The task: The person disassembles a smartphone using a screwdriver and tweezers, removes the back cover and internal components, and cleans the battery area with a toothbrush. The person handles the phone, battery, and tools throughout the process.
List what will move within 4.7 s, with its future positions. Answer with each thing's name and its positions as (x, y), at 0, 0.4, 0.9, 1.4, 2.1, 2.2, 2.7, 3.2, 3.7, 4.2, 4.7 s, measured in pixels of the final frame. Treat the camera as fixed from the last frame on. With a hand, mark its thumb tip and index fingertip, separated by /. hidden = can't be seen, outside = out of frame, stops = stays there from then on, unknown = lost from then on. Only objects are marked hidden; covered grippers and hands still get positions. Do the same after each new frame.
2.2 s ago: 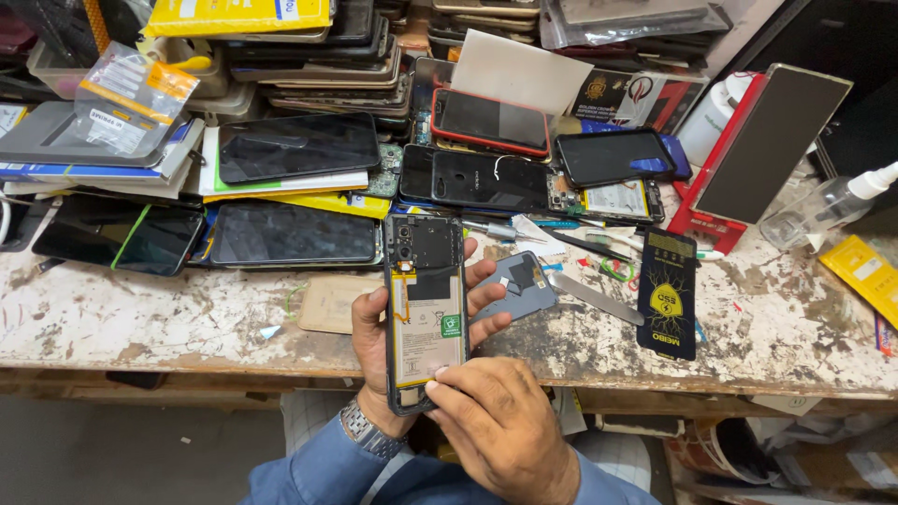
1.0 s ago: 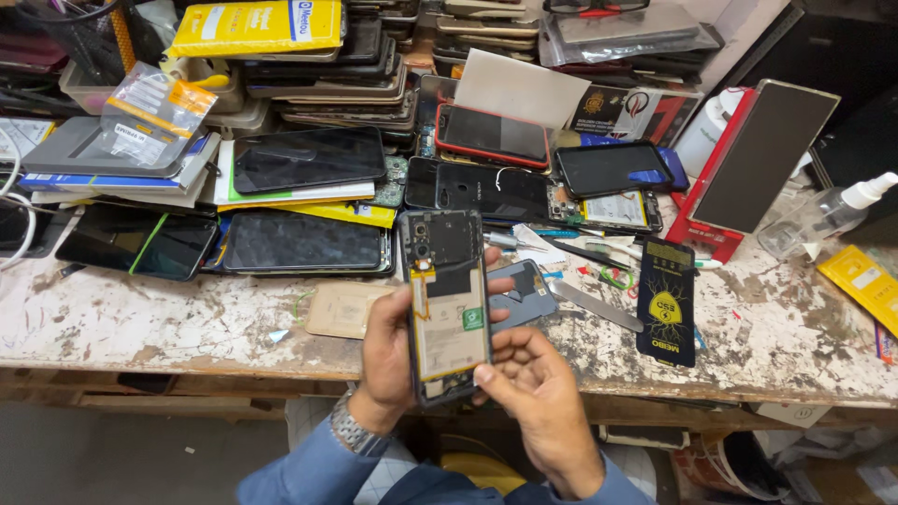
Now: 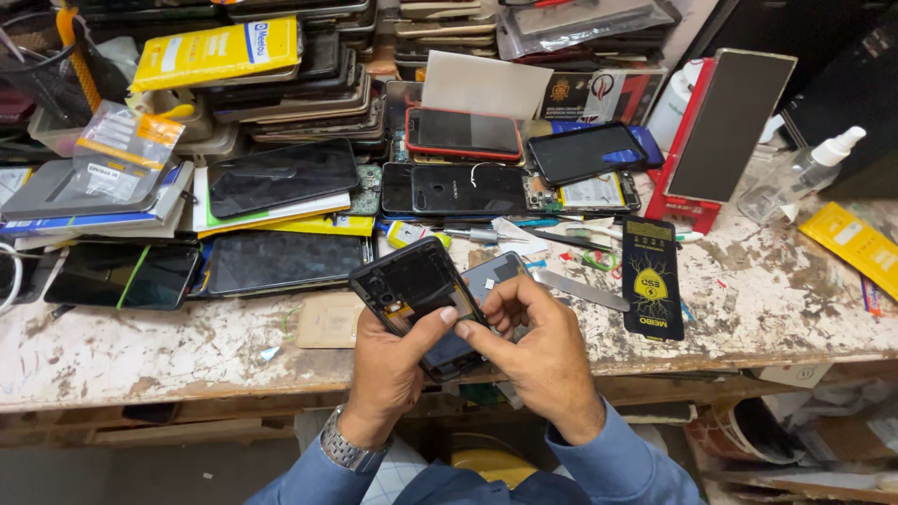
opened smartphone with exposed battery: (424, 307) (415, 307) (425, 319) (424, 330) (420, 335) (421, 335) (429, 332) (436, 322) (436, 323) (442, 327) (448, 323)
black phone mid-frame: (418, 289) (411, 297) (421, 312) (419, 327) (420, 334) (421, 333) (429, 330) (436, 320) (436, 320) (442, 324) (448, 320)
left hand: (448, 314)/(441, 288) (445, 323)/(441, 285) (453, 338)/(455, 305) (453, 349)/(448, 315) (459, 350)/(454, 326) (461, 348)/(455, 326) (460, 347)/(461, 323) (462, 340)/(464, 306) (464, 342)/(468, 310) (465, 342)/(473, 318) (468, 339)/(477, 317)
right hand: (461, 330)/(488, 315) (464, 327)/(486, 315) (460, 327)/(489, 313) (454, 340)/(486, 322) (456, 342)/(484, 326) (458, 340)/(484, 325) (463, 336)/(491, 319) (467, 324)/(496, 302) (470, 328)/(499, 307) (476, 332)/(508, 316) (481, 326)/(515, 304)

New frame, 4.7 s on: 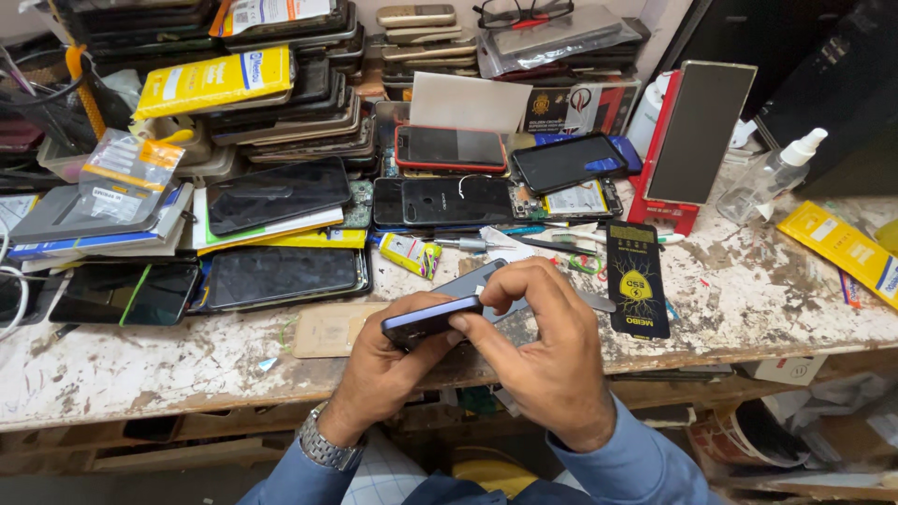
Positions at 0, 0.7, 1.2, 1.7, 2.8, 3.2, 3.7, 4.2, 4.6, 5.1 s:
opened smartphone with exposed battery: (432, 320) (446, 328) (452, 330) (452, 331) (456, 329) (459, 334) (460, 317) (471, 318) (472, 313) (469, 272)
black phone mid-frame: (432, 317) (446, 328) (452, 330) (452, 331) (456, 329) (459, 334) (460, 317) (471, 318) (475, 313) (472, 271)
left hand: (454, 336)/(462, 315) (444, 339)/(459, 315) (436, 347)/(468, 311) (440, 345)/(471, 312) (447, 345)/(471, 309) (448, 346)/(470, 314) (451, 328)/(467, 303) (455, 324)/(477, 298) (464, 354)/(513, 282) (443, 275)/(481, 250)
right hand: (461, 319)/(492, 297) (480, 334)/(506, 313) (490, 342)/(498, 313) (483, 347)/(494, 319) (465, 349)/(487, 324) (468, 353)/(494, 333) (471, 338)/(481, 313) (484, 336)/(502, 312) (518, 310)/(547, 276) (494, 272)/(508, 245)

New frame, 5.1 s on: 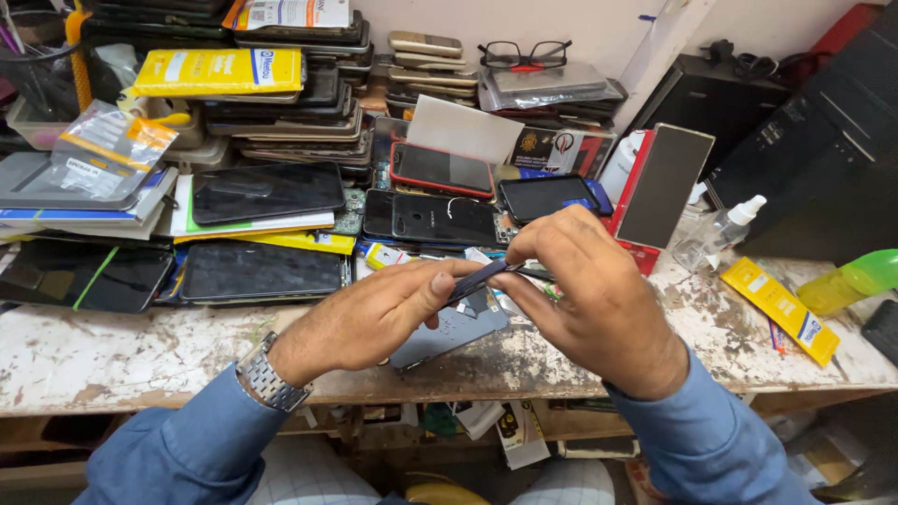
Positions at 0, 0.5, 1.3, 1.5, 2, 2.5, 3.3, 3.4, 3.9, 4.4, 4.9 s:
opened smartphone with exposed battery: (473, 282) (480, 278) (471, 263) (468, 262) (453, 262) (417, 278) (396, 259) (399, 260) (397, 271) (412, 275) (409, 271)
black phone mid-frame: (476, 282) (483, 281) (474, 267) (471, 263) (447, 270) (423, 277) (402, 261) (404, 261) (407, 268) (425, 272) (430, 253)
left hand: (449, 282)/(477, 267) (452, 289)/(462, 269) (457, 273)/(452, 258) (453, 269)/(447, 265) (456, 275)/(433, 274) (416, 237)/(431, 258) (408, 268)/(399, 223) (410, 271)/(399, 225) (416, 289)/(392, 223) (443, 304)/(392, 223) (458, 298)/(385, 223)
right hand: (498, 283)/(518, 257) (497, 294)/(512, 270) (501, 264)/(489, 239) (484, 265)/(478, 241) (472, 289)/(474, 267) (462, 275)/(455, 226) (446, 348)/(444, 318) (451, 345)/(449, 318) (461, 342)/(456, 316) (465, 288)/(453, 255) (434, 262)/(416, 193)

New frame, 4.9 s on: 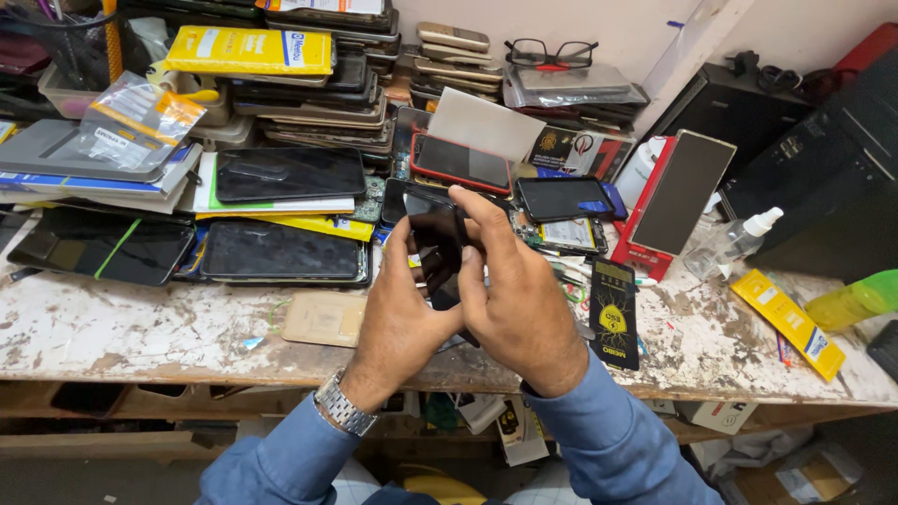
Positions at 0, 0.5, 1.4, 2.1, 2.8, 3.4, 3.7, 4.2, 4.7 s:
opened smartphone with exposed battery: (439, 261) (438, 261) (363, 323) (394, 383) (408, 364) (424, 368) stops
black phone mid-frame: (462, 245) (427, 260) (361, 288) (397, 354) (413, 337) (428, 340) stops
silver precision screwdriver: hidden hidden (467, 254) (467, 254) (476, 233) (474, 281) (470, 283) (480, 280) (468, 288)
left hand: (482, 292)/(415, 213) (478, 287)/(416, 214) (309, 350)/(414, 250) (355, 380)/(444, 372) (373, 363)/(456, 358) (398, 365)/(455, 329) (400, 367)/(454, 327) (413, 376)/(454, 323) (413, 377)/(453, 317)
right hand: (468, 254)/(458, 186) (469, 247)/(474, 214) (514, 300)/(529, 265) (552, 296)/(553, 289) (484, 247)/(482, 225) (486, 299)/(490, 280) (480, 301)/(483, 282) (472, 303)/(470, 270) (476, 304)/(471, 280)

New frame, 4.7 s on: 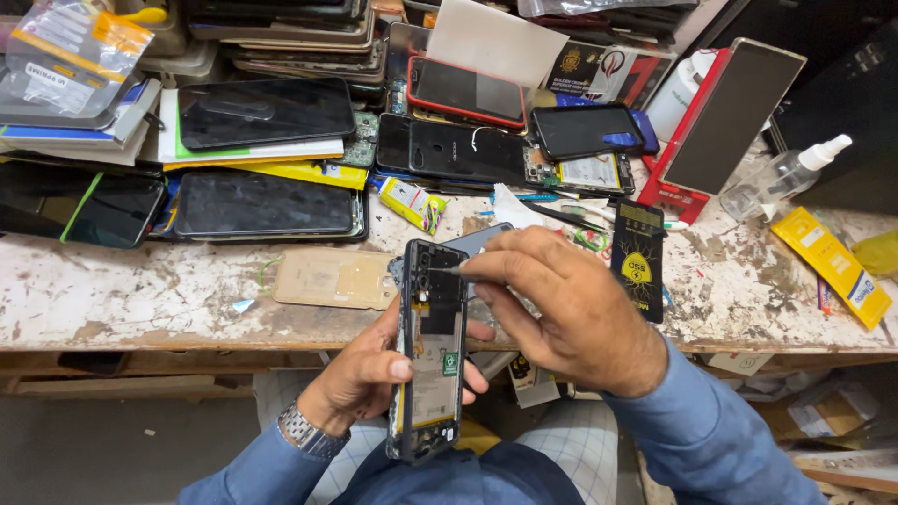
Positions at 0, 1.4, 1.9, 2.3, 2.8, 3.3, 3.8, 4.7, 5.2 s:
opened smartphone with exposed battery: (429, 351) (428, 341) (429, 342) (423, 319) (446, 298) (439, 307) (423, 279) (437, 292) (437, 296)
black phone mid-frame: (434, 320) (432, 311) (432, 313) (423, 294) (445, 282) (437, 282) (427, 272) (455, 284) (461, 295)
silver precision screwdriver: (473, 272) (478, 257) (473, 258) (531, 249) (543, 254) (563, 249) (551, 243) stops
left hand: (410, 366)/(459, 280) (403, 357)/(455, 270) (401, 358)/(459, 275) (408, 333)/(452, 264) (437, 295)/(471, 264) (431, 319)/(458, 244) (442, 315)/(431, 235) (456, 330)/(440, 246) (465, 338)/(444, 245)
right hand: (484, 281)/(478, 254) (489, 263)/(493, 223) (500, 276)/(490, 254) (538, 267)/(531, 246) (549, 268)/(552, 252) (555, 249)/(573, 240) (464, 359)/(471, 299) (437, 326)/(437, 276) (449, 320)/(435, 281)

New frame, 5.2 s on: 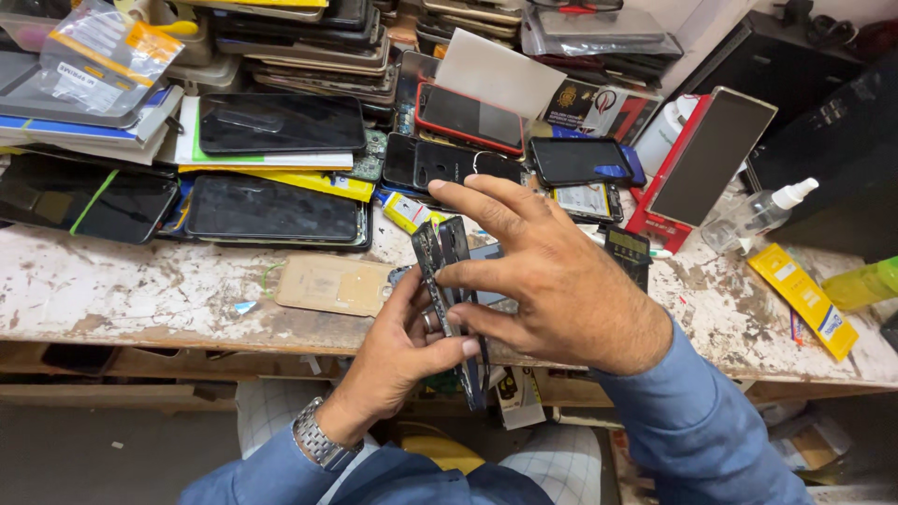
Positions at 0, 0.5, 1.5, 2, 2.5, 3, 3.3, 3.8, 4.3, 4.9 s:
opened smartphone with exposed battery: (443, 302) (441, 303) (442, 302) (442, 302) (420, 291) (407, 287) (394, 292) (418, 288) (437, 304) (445, 309)
black phone mid-frame: (466, 302) (465, 303) (463, 305) (462, 306) (445, 287) (473, 241) (516, 218) (491, 238) (498, 224) (498, 224)
left hand: (466, 343)/(448, 259) (465, 342)/(446, 256) (456, 347)/(438, 252) (463, 349)/(442, 254) (449, 325)/(428, 245) (424, 305)/(416, 238) (372, 274)/(425, 245) (370, 249)/(454, 254) (391, 268)/(469, 281) (402, 279)/(465, 293)
right hand: (457, 321)/(446, 284) (456, 314)/(445, 280) (443, 327)/(443, 281) (459, 321)/(450, 286) (458, 348)/(468, 241) (492, 330)/(495, 255) (519, 287)/(534, 228) (507, 295)/(521, 244) (488, 292)/(491, 278) (477, 286)/(483, 276)

